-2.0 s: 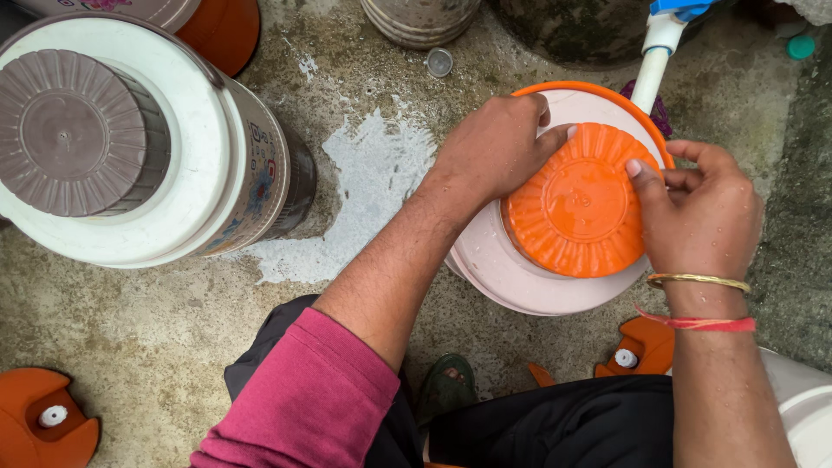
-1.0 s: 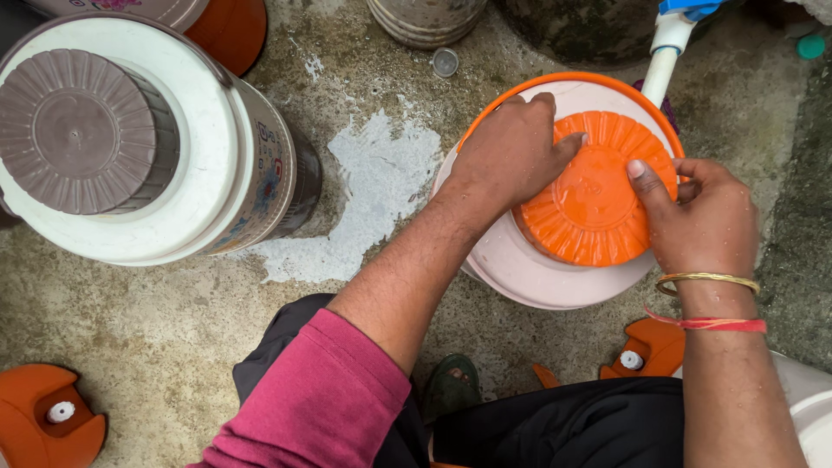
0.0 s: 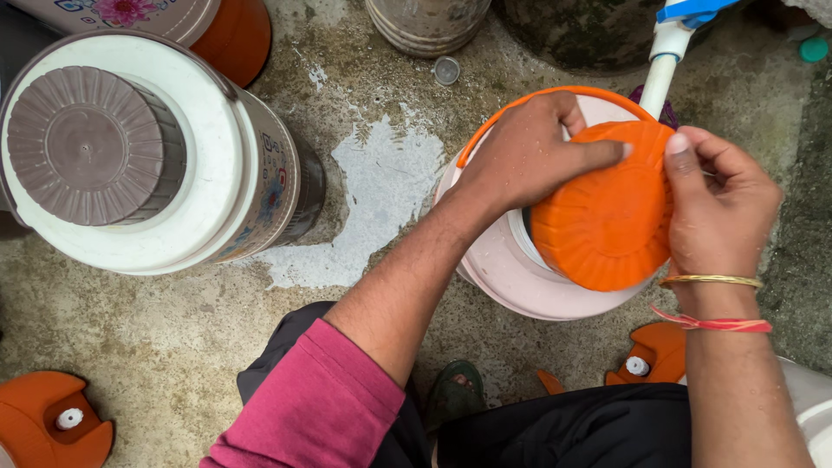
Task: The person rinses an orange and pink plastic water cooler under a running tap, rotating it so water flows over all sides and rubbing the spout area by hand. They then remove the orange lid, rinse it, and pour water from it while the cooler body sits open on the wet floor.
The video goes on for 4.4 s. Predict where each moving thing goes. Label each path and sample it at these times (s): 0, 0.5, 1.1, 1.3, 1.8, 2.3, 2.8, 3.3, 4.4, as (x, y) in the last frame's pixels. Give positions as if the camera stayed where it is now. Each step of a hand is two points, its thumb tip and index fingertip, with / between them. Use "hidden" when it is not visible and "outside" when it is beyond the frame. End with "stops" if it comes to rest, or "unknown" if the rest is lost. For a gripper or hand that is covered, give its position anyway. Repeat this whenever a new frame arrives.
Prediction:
orange ribbed lid with white inner: (608, 205) (684, 191) (667, 134) (692, 126) (754, 146) (774, 183) (623, 203) (602, 192) (582, 196)
pink water cooler with orange handle: (554, 208) (554, 208) (554, 208) (554, 208) (569, 207) (543, 203) (446, 169) stops
left hand: (615, 157)/(566, 146) (667, 224)/(690, 162) (643, 197)/(690, 170) (590, 189)/(645, 59) (519, 190)/(490, 90) (505, 171)/(473, 84) (402, 117)/(364, 55) (662, 269)/(612, 238) (607, 220)/(577, 186)
right hand: (674, 142)/(678, 133) (810, 132)/(689, 126) (730, 155)/(722, 108) (743, 145)/(760, 89) (786, 180)/(791, 136) (819, 208)/(822, 185) (654, 191)/(672, 169) (638, 175)/(630, 177) (569, 163)/(587, 156)

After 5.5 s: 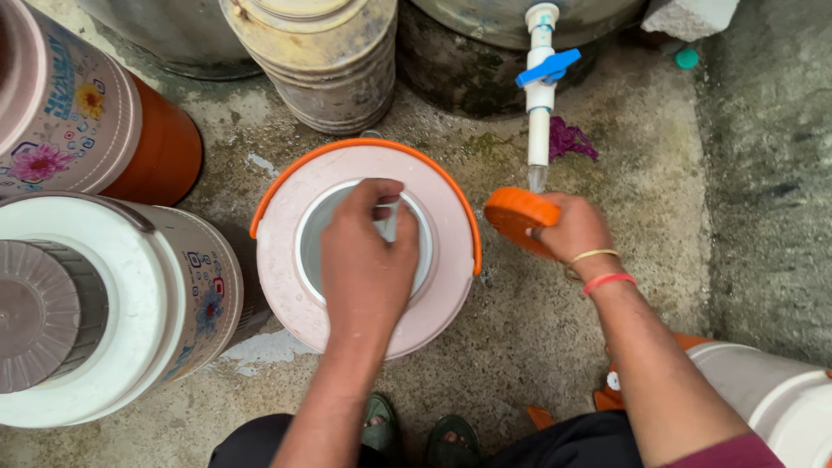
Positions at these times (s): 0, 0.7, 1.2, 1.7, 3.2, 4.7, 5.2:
orange ribbed lid with white inner: (524, 221) (526, 240) (527, 229) (537, 222) (607, 178) (635, 152) (636, 151)
pink water cooler with orange handle: (365, 250) (365, 250) (365, 250) (365, 250) (365, 250) (452, 291) (490, 289)
left hand: (407, 204)/(400, 189) (406, 170)/(399, 158) (508, 268)/(503, 255) (495, 238)/(489, 237) (368, 145)/(372, 150) (458, 234)/(503, 193) (464, 281)/(409, 193)
right hand: (530, 228)/(532, 205) (543, 253)/(530, 227) (533, 234)/(542, 225) (552, 234)/(547, 202) (671, 161)/(642, 153) (688, 147)/(638, 116) (690, 145)/(638, 120)

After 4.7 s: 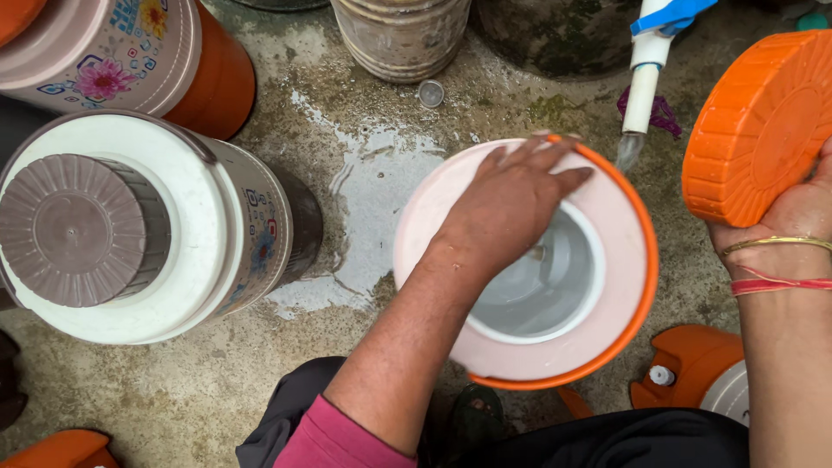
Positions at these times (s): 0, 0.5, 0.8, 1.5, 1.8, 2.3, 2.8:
orange ribbed lid with white inner: (762, 127) (764, 126) (777, 116) (690, 77) (509, 91) (556, 76) (445, 59)
pink water cooler with orange handle: (524, 261) (569, 265) (573, 252) (575, 245) stops
left hand: (533, 201)/(593, 160) (532, 253)/(481, 150) (541, 221)/(516, 140) (542, 80)/(545, 74) (469, 75)/(507, 68) (556, 74)/(553, 51) (465, 59)/(443, 36)
right hand: outside/(778, 83) outside/(777, 87) outside/(780, 108) (755, 113)/(744, 84) (522, 180)/(544, 149) (514, 171)/(557, 71) (560, 143)/(591, 94)

